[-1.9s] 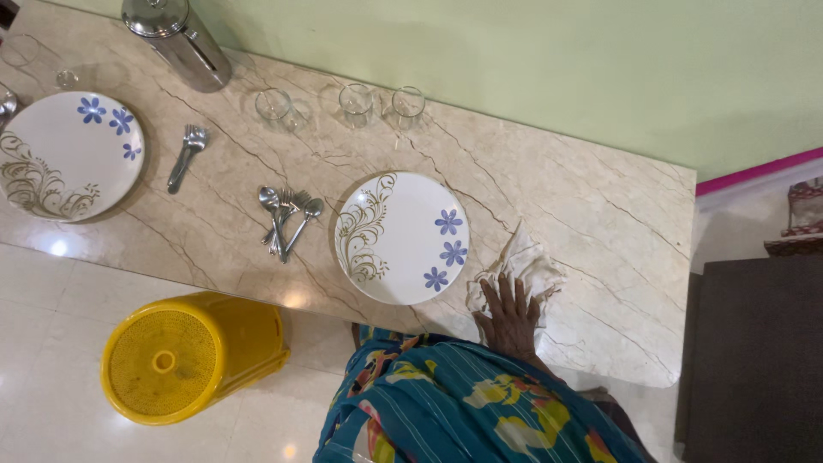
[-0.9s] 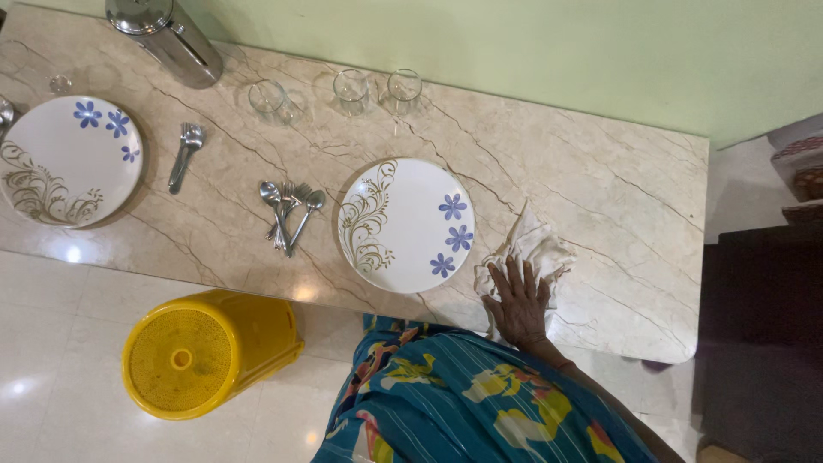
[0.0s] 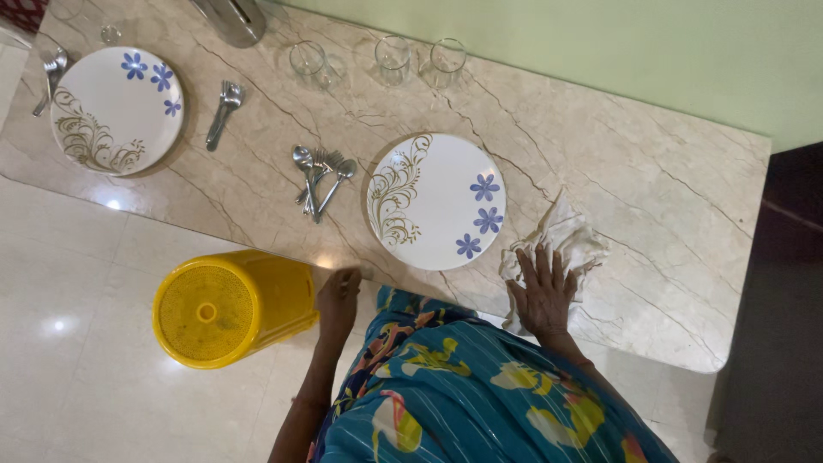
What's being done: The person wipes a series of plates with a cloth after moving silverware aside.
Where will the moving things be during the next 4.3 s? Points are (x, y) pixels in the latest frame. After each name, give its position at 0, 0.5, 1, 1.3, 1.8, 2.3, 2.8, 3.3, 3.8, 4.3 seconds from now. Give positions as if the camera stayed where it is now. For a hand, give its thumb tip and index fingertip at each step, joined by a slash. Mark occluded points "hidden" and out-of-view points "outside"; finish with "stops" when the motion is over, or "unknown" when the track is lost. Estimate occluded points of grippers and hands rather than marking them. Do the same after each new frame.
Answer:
white plate with blue flowers: (436, 202) (436, 202) (428, 200) (423, 202) (388, 196) (469, 214) (494, 239) (489, 243) (490, 257) (464, 215)
white cloth: (554, 255) (554, 255) (554, 255) (558, 257) (556, 276) (495, 210) (559, 175) (547, 161) (529, 153) (548, 162)
left hand: (355, 279)/(353, 275) (377, 229)/(368, 235) (368, 222)/(360, 228) (371, 215)/(363, 220) (318, 206)/(324, 195) (392, 210)/(399, 198) (416, 225)/(430, 228) (414, 232)/(427, 235) (439, 239)/(450, 231) (387, 227)/(403, 223)
right hand: (511, 283)/(523, 253) (508, 284)/(520, 253) (506, 285)/(520, 254) (505, 287)/(519, 255) (574, 274)/(573, 266) (473, 251)/(484, 208) (475, 202)/(497, 155) (459, 197)/(473, 143) (501, 152)/(523, 154) (482, 190)/(516, 144)

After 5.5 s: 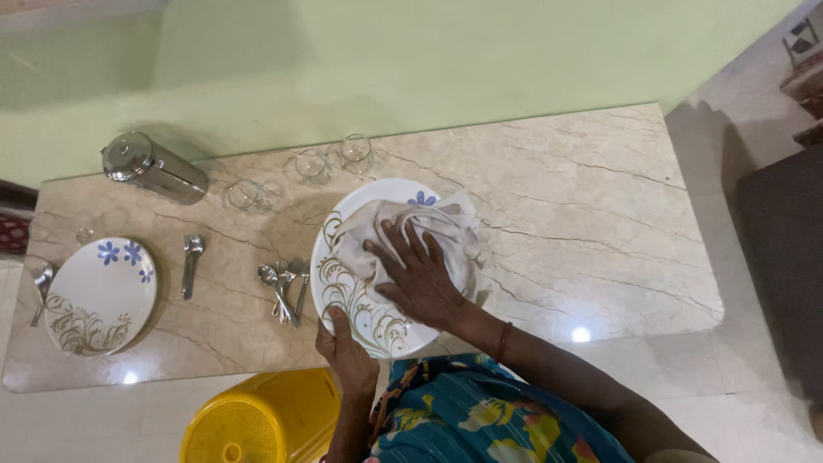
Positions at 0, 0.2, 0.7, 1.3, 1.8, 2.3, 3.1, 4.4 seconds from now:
white plate with blue flowers: (392, 268) (402, 279) (423, 290) (413, 277) (404, 259) (406, 256) (399, 242) (437, 262)
white cloth: (411, 247) (426, 236) (423, 204) (432, 206) (442, 231) (428, 258) (463, 224) (416, 265)
left hand: (334, 309)/(347, 295) (347, 311)/(359, 297) (371, 311)/(380, 298) (355, 305)/(372, 308) (342, 293)/(360, 287) (345, 290)/(362, 282) (329, 311)/(348, 274) (377, 295)/(382, 284)
right hand: (378, 291)/(370, 247) (381, 268)/(391, 221) (411, 203)/(429, 194) (418, 219)/(433, 179) (391, 260)/(393, 219) (387, 311)/(377, 275) (464, 221)/(462, 215) (401, 292)/(397, 260)

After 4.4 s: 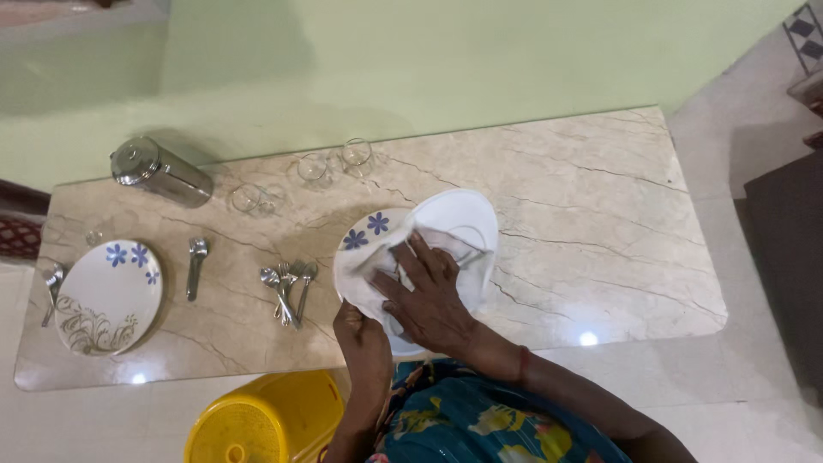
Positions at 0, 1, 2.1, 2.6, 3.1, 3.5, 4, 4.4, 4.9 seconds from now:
white plate with blue flowers: (435, 268) (437, 268) (403, 255) (441, 266) (422, 264) (428, 277) (427, 272) (410, 263) (403, 268)
white cloth: (414, 270) (487, 215) (457, 194) (503, 211) (481, 254) (463, 245) (446, 277) (443, 268) (457, 250)
left hand: (375, 300)/(379, 290) (377, 301)/(388, 301) (350, 310)/(371, 305) (331, 299)/(362, 279) (352, 282)/(381, 264) (357, 299)/(388, 280) (358, 299)/(387, 279) (343, 302)/(370, 278) (339, 305)/(364, 279)
right hand: (399, 297)/(394, 265) (498, 177)/(482, 195) (459, 200)/(467, 172) (504, 200)/(518, 191) (479, 253)/(472, 237) (420, 260)/(422, 218) (396, 309)/(388, 265) (416, 299)/(421, 254) (416, 264)/(423, 222)

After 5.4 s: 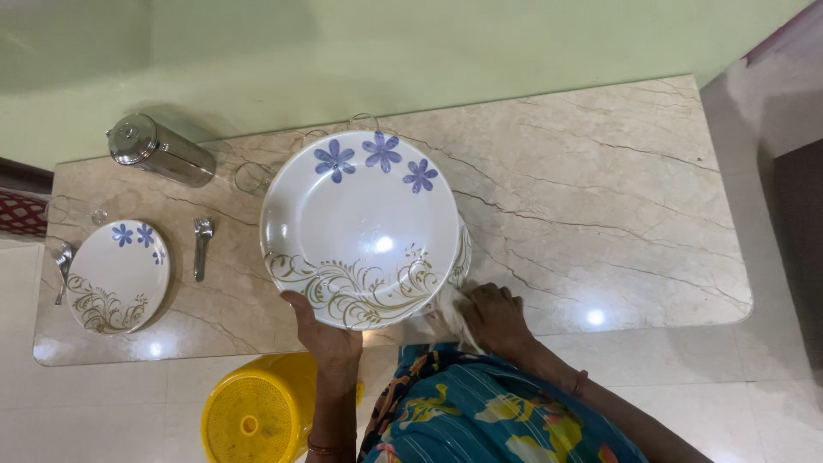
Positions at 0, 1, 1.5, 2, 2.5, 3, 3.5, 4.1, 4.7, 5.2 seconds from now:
white plate with blue flowers: (360, 229) (567, 199) (653, 170) (649, 172) (654, 174) (653, 171) stops
white cloth: (450, 313) (477, 315) (477, 315) (477, 315) (477, 315) (477, 315) (477, 315) (465, 310) (499, 306) (497, 304)
left hand: (288, 296)/(309, 259) (416, 263)/(418, 246) (423, 291)/(427, 280) (427, 300)/(429, 291) (429, 302)/(430, 292) (421, 309)/(423, 300) (380, 316)/(375, 307) (367, 304)/(362, 296) (368, 297)/(367, 298) (370, 295)/(365, 295)
right hand: (468, 304)/(469, 286) (595, 255)/(595, 243) (663, 220)/(666, 210) (661, 217)/(663, 209) (669, 221)/(663, 224) (670, 217)/(669, 225) (661, 217)/(647, 236) (491, 325)/(470, 301) (510, 311)/(510, 292) (510, 309)/(507, 291)

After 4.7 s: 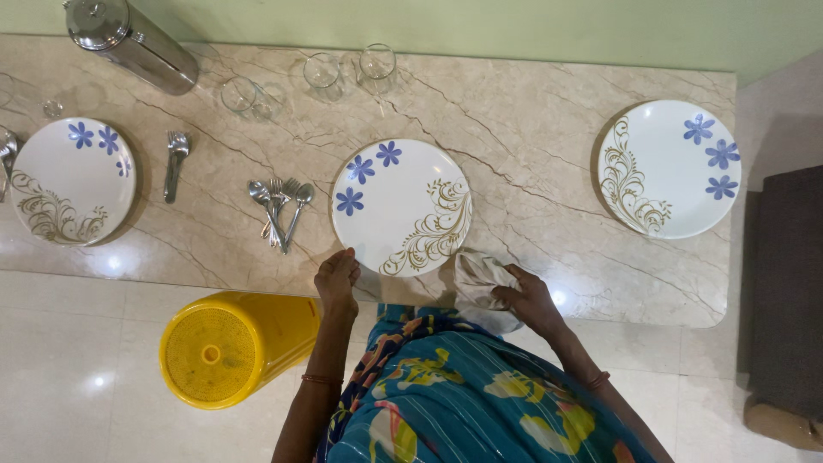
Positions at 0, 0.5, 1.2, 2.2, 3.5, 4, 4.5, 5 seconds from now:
white plate with blue flowers: (401, 208) (401, 208) (397, 208) (396, 208) (399, 213) (425, 209) (436, 205) (424, 197)
white cloth: (486, 286) (486, 284) (462, 282) (462, 282) (447, 244) (447, 184) (407, 190) (384, 221)
left hand: (350, 253)/(348, 253) (351, 252)/(346, 250) (352, 250)/(343, 249) (359, 257)/(341, 244) (329, 231)/(338, 220) (350, 219)/(366, 210) (361, 217)/(375, 203) (345, 221)/(362, 211)
right hand: (495, 291)/(498, 271) (496, 290)/(495, 270) (461, 235)/(470, 221) (457, 228)/(462, 227) (493, 217)/(470, 206) (442, 189)/(452, 146) (396, 216)/(400, 168) (381, 256)/(385, 211)

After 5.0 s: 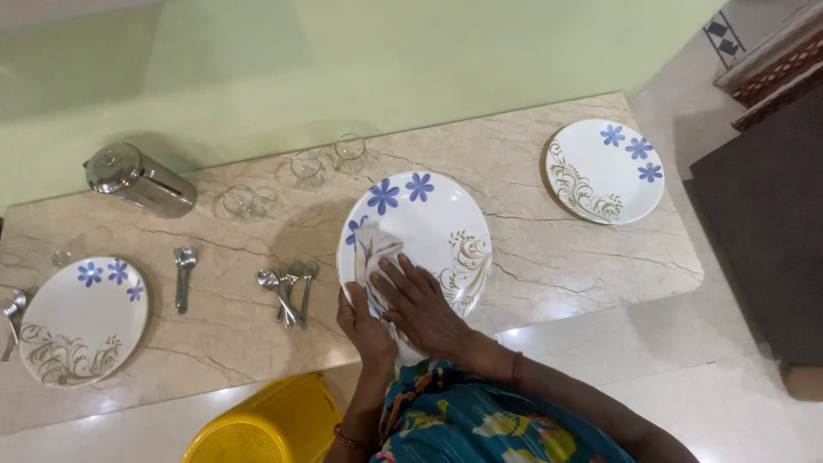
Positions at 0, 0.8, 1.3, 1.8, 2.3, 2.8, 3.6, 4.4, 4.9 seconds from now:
white plate with blue flowers: (414, 252) (494, 293) (483, 288) (426, 275) (434, 264) (434, 269) (426, 275) (454, 300) (429, 288)
white cloth: (386, 277) (477, 286) (457, 319) (427, 301) (451, 268) (461, 241) (461, 283) (486, 264) (403, 324)
left hand: (352, 287)/(364, 276) (429, 324)/(432, 304) (418, 328)/(423, 308) (364, 315)/(370, 296) (373, 293)/(375, 276) (376, 304)/(386, 293) (371, 317)/(383, 302) (397, 324)/(402, 315) (371, 319)/(385, 312)
right hand: (390, 310)/(384, 269) (469, 305)/(464, 261) (454, 342)/(447, 298) (427, 328)/(427, 285) (431, 287)/(436, 244) (445, 251)/(451, 212) (440, 306)/(454, 261) (467, 220)/(486, 220) (404, 341)/(396, 300)

